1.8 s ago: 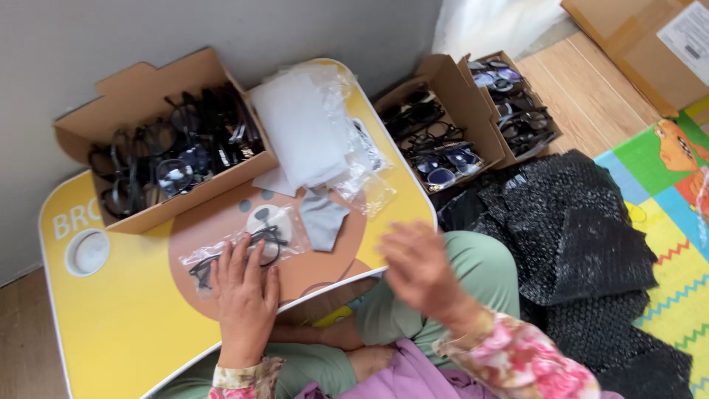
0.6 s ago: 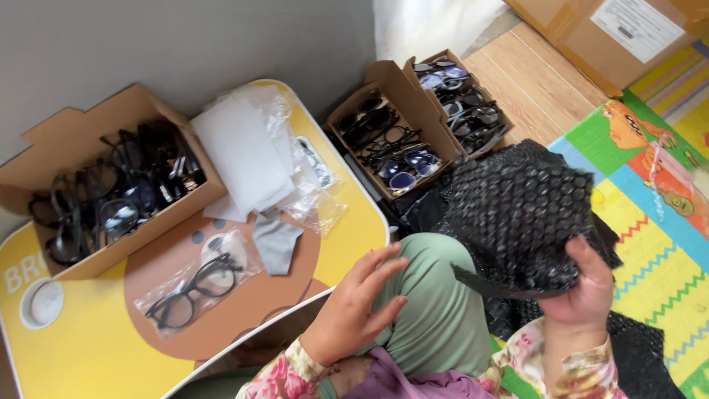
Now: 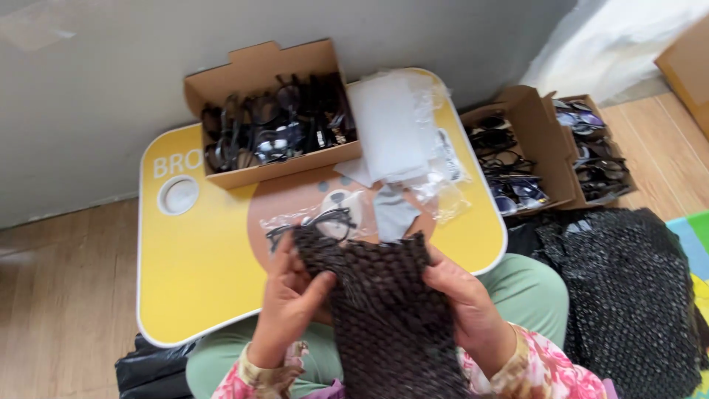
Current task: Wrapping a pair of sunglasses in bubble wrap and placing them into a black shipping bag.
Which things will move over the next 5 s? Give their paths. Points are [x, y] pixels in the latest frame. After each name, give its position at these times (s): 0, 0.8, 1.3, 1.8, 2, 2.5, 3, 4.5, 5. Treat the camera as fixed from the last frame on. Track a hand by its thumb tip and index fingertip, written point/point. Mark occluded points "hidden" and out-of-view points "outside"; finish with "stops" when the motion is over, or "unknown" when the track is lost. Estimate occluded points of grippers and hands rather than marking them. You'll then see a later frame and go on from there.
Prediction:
black-framed glasses in clear plastic sleeve: [310, 225] hidden hidden hidden hidden hidden hidden [327, 212] [311, 224]
black bubble wrap sheet: [385, 313] [286, 245] [284, 243] [296, 237] [295, 240] [297, 241] [296, 244] [281, 249] [241, 266]
left hand: [332, 275]/[298, 222] [255, 223]/[243, 211] [256, 225]/[239, 212] [256, 227]/[237, 209] [256, 227]/[237, 208] [256, 227]/[240, 209] [256, 226]/[239, 206] [223, 230]/[216, 223] [180, 263]/[162, 256]
right hand: [424, 274]/[395, 245] [302, 200]/[303, 197] [309, 192]/[307, 191] [324, 189]/[326, 182] [326, 189]/[328, 185] [326, 181]/[326, 183] [328, 187]/[330, 180] [313, 216]/[305, 192] [313, 231]/[301, 203]

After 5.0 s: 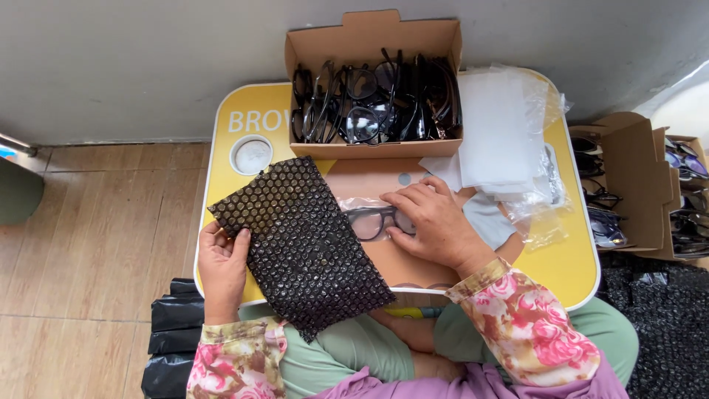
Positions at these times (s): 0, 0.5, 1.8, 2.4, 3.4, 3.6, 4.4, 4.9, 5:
black-framed glasses in clear plastic sleeve: [385, 221] [405, 206] [352, 217] [350, 217] [351, 218] [349, 219] [347, 224] stops
black bubble wrap sheet: [301, 246] [334, 248] [357, 246] [354, 245] stops
left hand: [245, 230]/[227, 219] [277, 221]/[246, 200] [314, 192]/[316, 174] [316, 186]/[313, 165] [317, 187]/[320, 178] [309, 187]/[299, 160] [315, 197]/[319, 173] stops
right hand: [389, 230]/[384, 198] [409, 217]/[405, 184] [354, 224]/[352, 190] [376, 221]/[384, 190] [376, 218]/[382, 196] [374, 220]/[382, 198] [378, 201]/[385, 186] stops

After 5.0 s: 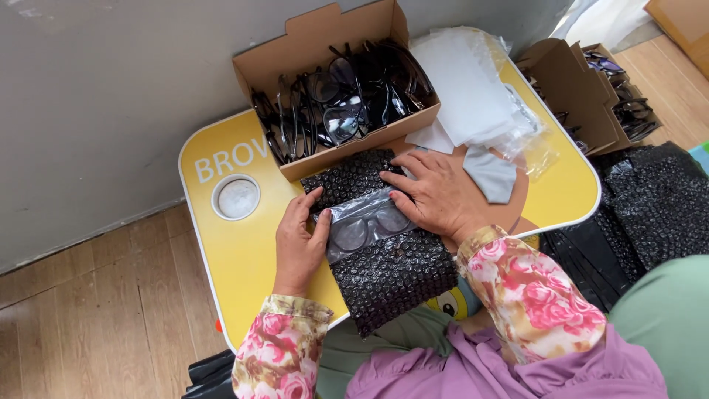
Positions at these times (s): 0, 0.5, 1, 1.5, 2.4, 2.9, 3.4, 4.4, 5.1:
black-framed glasses in clear plastic sleeve: [369, 225] [369, 222] [370, 220] [368, 221] [382, 223] [387, 236] [383, 219] [384, 225] hidden
black bubble wrap sheet: [379, 245] [378, 243] [379, 240] [379, 245] [396, 253] [403, 254] [394, 248] stops
left hand: [327, 212]/[321, 188] [326, 211]/[321, 187] [325, 210]/[318, 186] [320, 208]/[318, 189] [335, 218]/[313, 185] [357, 244]/[348, 214] [357, 229]/[358, 223] [355, 229]/[322, 198] [351, 229]/[339, 212]
right hand: [387, 194]/[383, 177] [389, 197]/[381, 162] [393, 190]/[397, 165] [388, 219]/[383, 186] [400, 206]/[409, 148] [415, 209]/[403, 197] [414, 206]/[407, 206] [409, 207]/[402, 160] [411, 200]/[406, 174]

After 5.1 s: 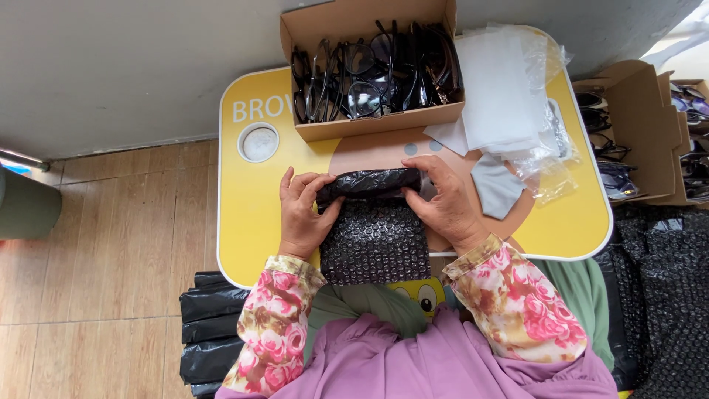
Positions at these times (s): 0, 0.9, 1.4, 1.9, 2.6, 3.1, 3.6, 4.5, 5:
black bubble wrap sheet: [372, 222] [375, 213] [371, 205] [365, 203] [364, 200] [368, 202] [367, 203] [367, 208] [372, 228]
left hand: [344, 198]/[334, 179] [351, 219]/[345, 205] [361, 221]/[365, 209] [381, 237]/[378, 220] [378, 235]/[377, 218] [364, 233]/[361, 221] [330, 206]/[325, 205] [330, 217]/[326, 187] [334, 260]/[336, 244]
right hand: [403, 188]/[403, 161] [406, 201]/[398, 185] [390, 200]/[394, 183] [382, 198]/[379, 186] [383, 202]/[381, 194] [395, 189]/[396, 179] [395, 189]/[399, 183] [400, 204]/[395, 164] [410, 246]/[403, 231]

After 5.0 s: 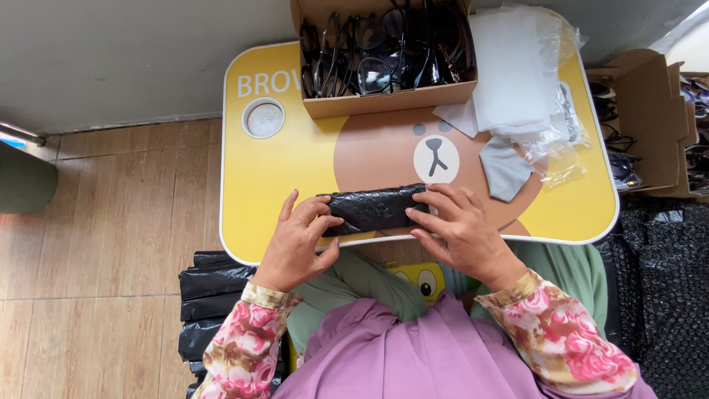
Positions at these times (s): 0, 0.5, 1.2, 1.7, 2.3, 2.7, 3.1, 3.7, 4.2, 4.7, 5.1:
black bubble wrap sheet: [377, 209] [375, 207] [379, 177] [382, 176] [383, 179] [386, 182] stops
black plastic shipping bag: hidden hidden hidden hidden hidden hidden hidden [577, 216] [602, 225] [690, 231] [544, 242]
left hand: [337, 240]/[340, 225] [342, 226]/[330, 191] [386, 226]/[386, 196] [383, 224]/[388, 196] [385, 226]/[391, 196] [398, 213]/[393, 199] [588, 299]/[600, 282] [583, 246]/[580, 233] [581, 246]/[580, 234] [648, 307]/[666, 226] [495, 229]/[491, 181]
right hand: [415, 228]/[407, 213] [415, 214]/[421, 169] [403, 209]/[399, 196] [402, 209]/[402, 201] [410, 206]/[413, 203] [434, 212]/[436, 210] [620, 213]/[624, 206] [566, 235]/[564, 220] [615, 242]/[625, 225] [646, 279]/[687, 264] [619, 220]/[652, 196]

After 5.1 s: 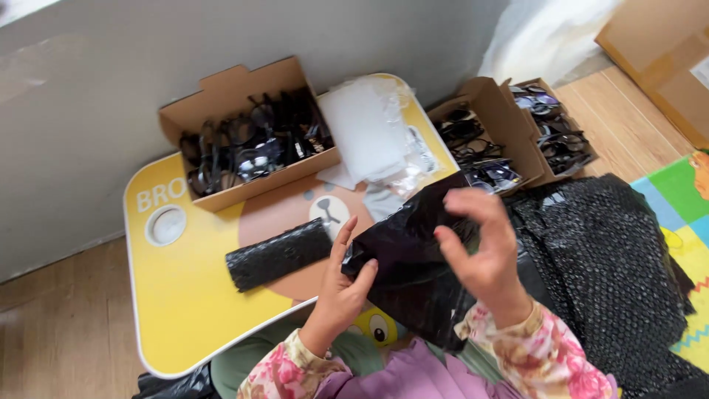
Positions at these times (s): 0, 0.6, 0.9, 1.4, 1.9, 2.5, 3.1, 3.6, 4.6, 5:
black bubble wrap sheet: [279, 254] [279, 254] [279, 254] [279, 254] [279, 254] [298, 238] [319, 225] [287, 268] [288, 257] [295, 265]
black plastic shipping bag: [415, 260] [333, 282] [339, 273] [303, 285] [248, 288] [230, 289] [182, 277] stops
left hand: [373, 262]/[358, 222] [289, 283]/[287, 258] [261, 280]/[266, 276] [273, 287]/[271, 280] [196, 274]/[206, 267] [135, 271]/[139, 262] [243, 267]/[237, 247] [293, 275]/[296, 267] [276, 274]/[260, 263] [283, 278]/[277, 268]
right hand: [438, 229]/[448, 204] [373, 206]/[372, 181] [369, 200]/[369, 177] [306, 253]/[294, 231] [264, 238]/[253, 220] [317, 247]/[304, 216] [339, 241]/[330, 195] [315, 286]/[315, 230] [300, 272]/[299, 250] [292, 280]/[280, 260]

